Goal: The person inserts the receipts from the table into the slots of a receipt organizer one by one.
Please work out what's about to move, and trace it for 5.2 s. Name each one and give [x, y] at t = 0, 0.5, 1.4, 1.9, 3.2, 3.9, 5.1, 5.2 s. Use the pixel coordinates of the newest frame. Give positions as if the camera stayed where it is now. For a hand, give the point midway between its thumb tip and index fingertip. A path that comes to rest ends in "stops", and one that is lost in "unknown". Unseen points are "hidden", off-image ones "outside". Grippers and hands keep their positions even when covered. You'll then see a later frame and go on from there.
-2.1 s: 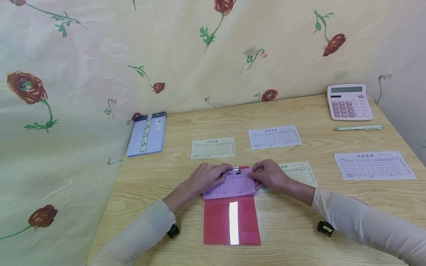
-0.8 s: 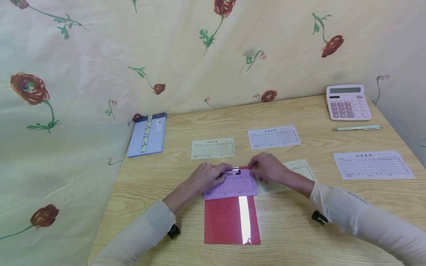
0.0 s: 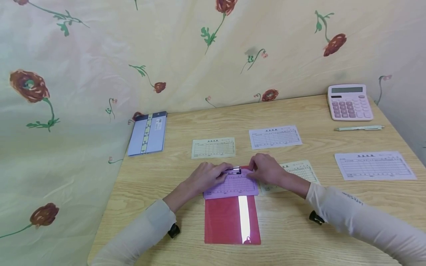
right hand: [256, 174] [250, 172] [250, 171] [251, 171] [277, 127] [296, 126] stops

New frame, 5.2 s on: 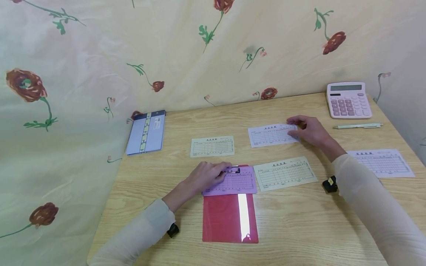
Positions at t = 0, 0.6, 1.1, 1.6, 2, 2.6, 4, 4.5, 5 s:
small white receipt: [274, 135] [273, 133] [273, 131] [272, 131] [273, 130] [269, 132] [253, 178] [252, 186] [252, 186]
right hand: [295, 126] [295, 128] [295, 129] [295, 128] [297, 128] [294, 127] [276, 164] [274, 174] [274, 176]

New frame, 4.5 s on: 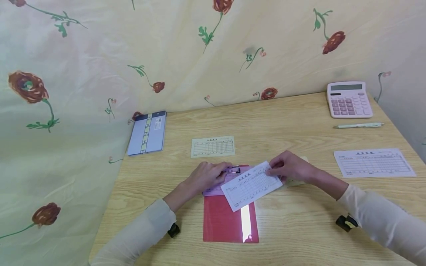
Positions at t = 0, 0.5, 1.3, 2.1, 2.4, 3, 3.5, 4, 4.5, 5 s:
small white receipt: [252, 186] [252, 186] [253, 195] [242, 196] [241, 195] [238, 195] [234, 194] [232, 193] [231, 190] [231, 188]
right hand: [274, 174] [274, 176] [278, 185] [269, 188] [267, 187] [265, 187] [261, 187] [259, 186] stops

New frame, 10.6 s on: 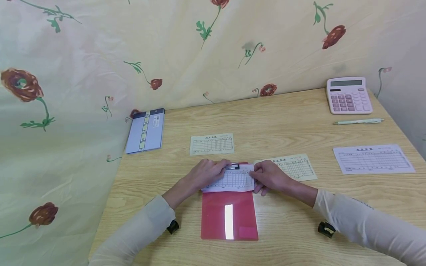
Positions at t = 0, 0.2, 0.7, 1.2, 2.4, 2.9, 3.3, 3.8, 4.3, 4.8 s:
right hand: [256, 177] [256, 177] [256, 177] [257, 177] [257, 176] [257, 176] [256, 176] [259, 169] [280, 146] [315, 136]

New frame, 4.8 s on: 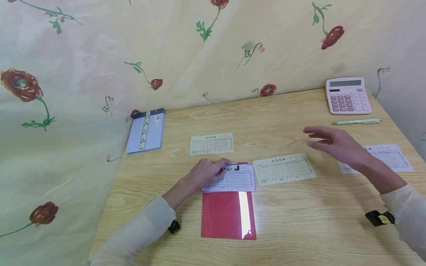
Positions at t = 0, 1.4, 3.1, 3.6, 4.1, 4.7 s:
large white receipt: [373, 158] [373, 158] hidden hidden [330, 159] [276, 168]
right hand: [314, 136] [399, 142] unknown

